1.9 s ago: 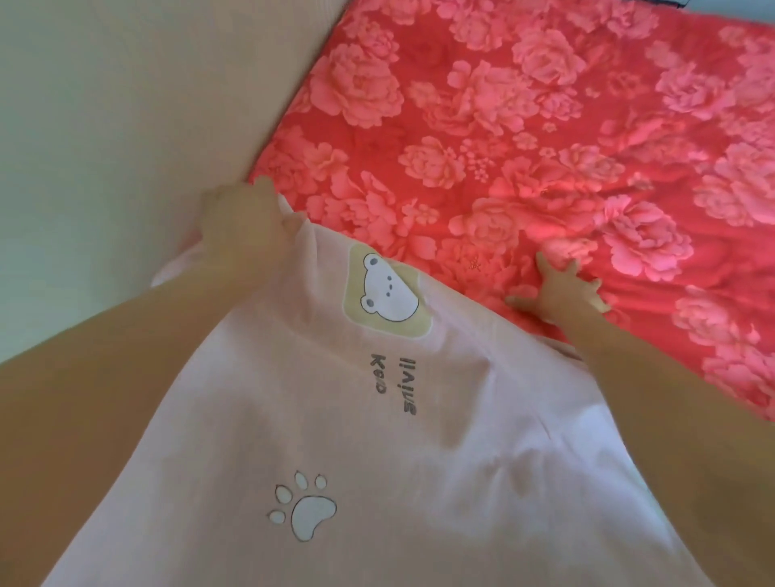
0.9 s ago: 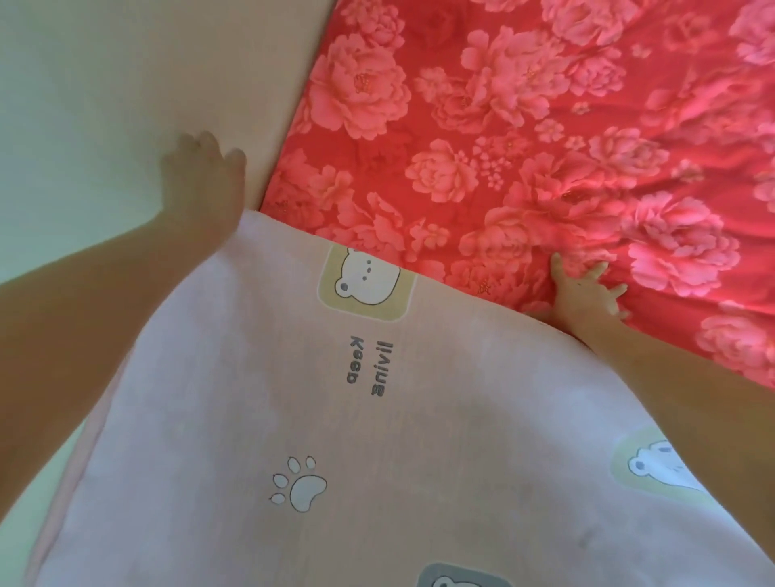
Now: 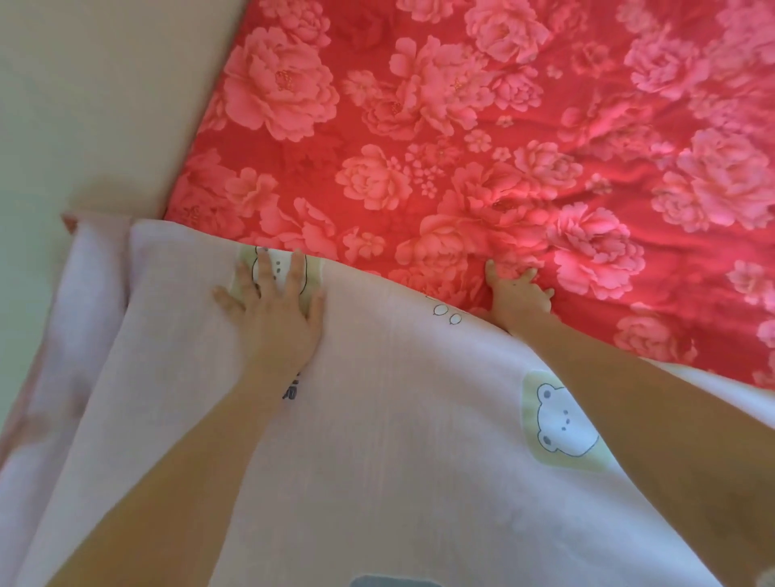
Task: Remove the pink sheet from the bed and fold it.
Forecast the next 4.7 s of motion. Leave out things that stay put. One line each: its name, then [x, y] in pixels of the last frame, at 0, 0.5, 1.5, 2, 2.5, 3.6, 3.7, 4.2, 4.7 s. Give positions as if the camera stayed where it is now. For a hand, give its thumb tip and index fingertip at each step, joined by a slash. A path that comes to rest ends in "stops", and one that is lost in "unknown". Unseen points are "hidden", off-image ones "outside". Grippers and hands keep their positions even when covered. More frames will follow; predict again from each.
pink bear-print sheet: [363, 436] [406, 429] [405, 426] [425, 443] [425, 443] outside outside outside outside
left hand: [316, 292]/[295, 261] [318, 277]/[294, 247] [317, 274]/[288, 240] [320, 273]/[292, 239] [436, 550]/[423, 489] outside outside outside unknown
right hand: [464, 309]/[488, 256] [535, 327]/[530, 339] [527, 249]/[535, 249] [481, 413]/[499, 374] [484, 411]/[503, 370] outside outside outside unknown

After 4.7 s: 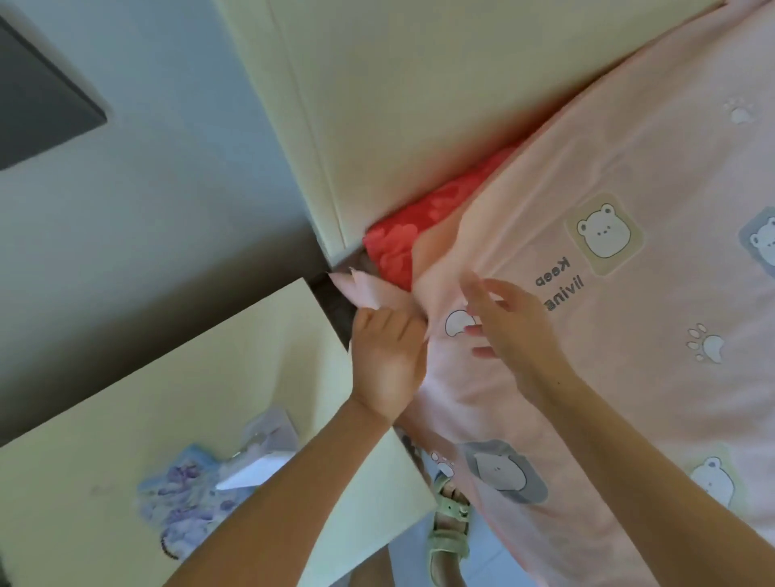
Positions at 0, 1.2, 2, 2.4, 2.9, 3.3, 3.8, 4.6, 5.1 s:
pink bear-print sheet: [618, 303] [704, 373] hidden hidden hidden hidden hidden hidden hidden
left hand: [409, 325]/[411, 334] [395, 318]/[392, 316] unknown
right hand: [461, 277]/[468, 289] [473, 378]/[472, 375] unknown

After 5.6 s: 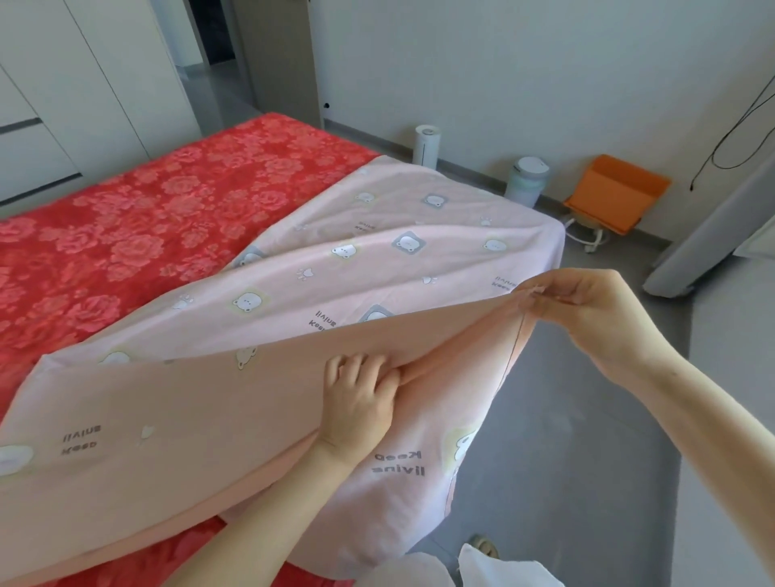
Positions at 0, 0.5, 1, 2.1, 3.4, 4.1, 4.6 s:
pink bear-print sheet: [351, 339] [353, 333] [363, 319] [370, 325] [383, 325] [512, 223] [524, 160]
left hand: [377, 378]/[389, 378] [311, 397]/[308, 399] [321, 374]/[318, 377] [389, 390]/[369, 400] [232, 259]/[243, 260] [418, 133]/[417, 131] [474, 81]/[464, 89]
right hand: [515, 301]/[507, 293] [554, 279]/[552, 266] [573, 248]/[566, 264] [394, 412]/[386, 390] [519, 309]/[561, 318] [604, 200]/[632, 210] [605, 153]/[631, 154]

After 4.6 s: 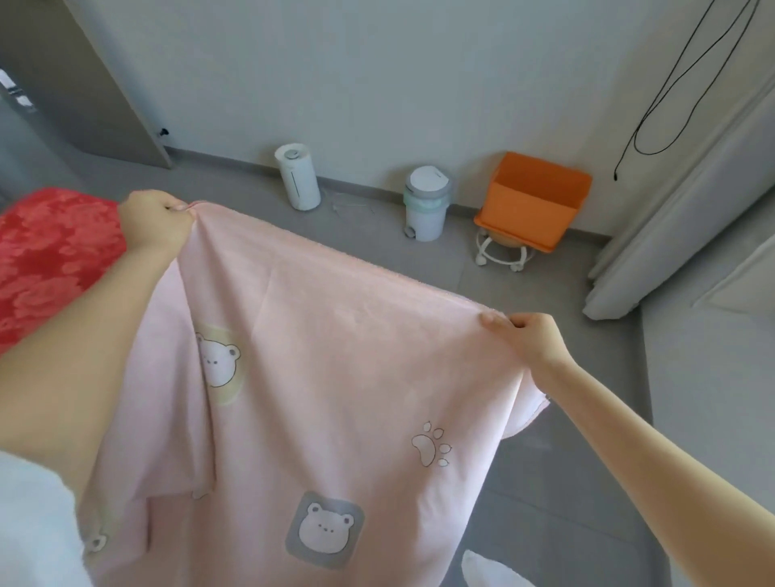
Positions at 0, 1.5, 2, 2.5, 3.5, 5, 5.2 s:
pink bear-print sheet: [315, 399] [411, 262] [422, 262] [413, 275] [427, 277] [294, 356] [292, 355]
left hand: [191, 211]/[184, 222] [438, 252]/[449, 260] [450, 236]/[441, 245] [410, 244]/[407, 247] [411, 227]/[408, 220] [342, 206]/[344, 203] [328, 192]/[333, 189]
right hand: [481, 316]/[528, 331] [458, 236]/[470, 238] [492, 263]/[502, 262] [508, 272]/[515, 275] [494, 254]/[495, 251] [348, 205]/[347, 212] [337, 184]/[336, 192]

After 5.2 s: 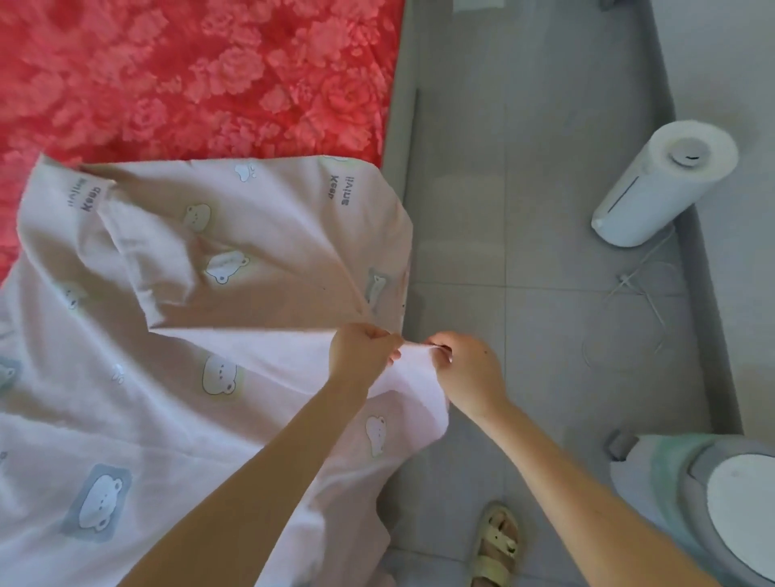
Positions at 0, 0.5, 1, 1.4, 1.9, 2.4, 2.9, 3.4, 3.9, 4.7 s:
pink bear-print sheet: [206, 363] [246, 333] [246, 333] [260, 349] [298, 338] [314, 332] [307, 335] [211, 322] [207, 401] [237, 368]
left hand: [396, 336]/[399, 348] [316, 216]/[321, 220] [360, 170]/[355, 161] [370, 154]/[364, 166] [362, 142]/[360, 145] [357, 140]/[356, 142] [373, 155]/[379, 161] [368, 143]/[373, 148] [216, 300]/[207, 317] [232, 309]/[228, 298]
right hand: [438, 344]/[424, 348] [435, 243]/[431, 256] [420, 200]/[423, 215] [395, 209]/[397, 214] [456, 169]/[456, 175] [501, 168]/[499, 167] [498, 162]/[505, 171] [401, 159]/[414, 143] [341, 190]/[340, 191] [375, 220]/[386, 203]

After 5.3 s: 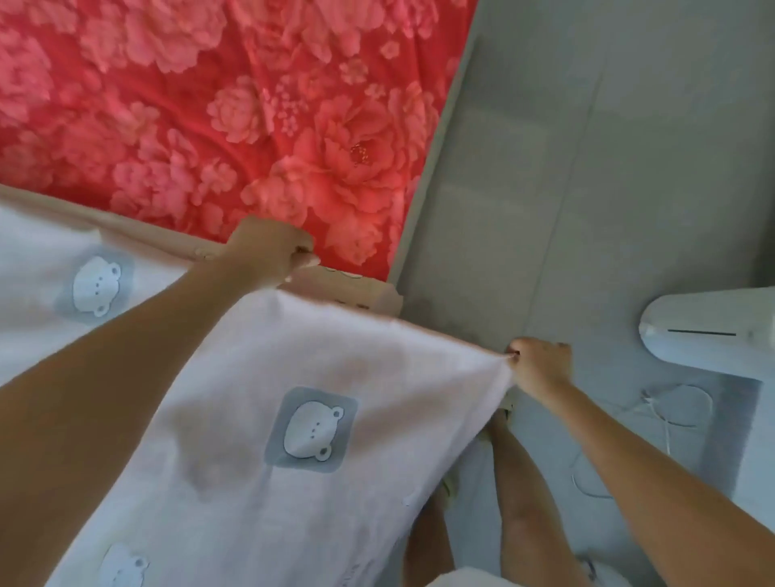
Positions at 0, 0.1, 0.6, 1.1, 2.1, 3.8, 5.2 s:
pink bear-print sheet: [242, 424] [244, 414] [255, 390] [257, 386] [16, 428] outside outside
left hand: [318, 248]/[306, 253] [344, 268]/[330, 267] [307, 278]/[304, 283] [329, 243]/[312, 259] [60, 348]/[54, 340] outside outside
right hand: [521, 355]/[515, 363] [513, 347]/[506, 354] [515, 330]/[512, 346] [465, 279]/[449, 262] [122, 255]/[136, 249] outside outside

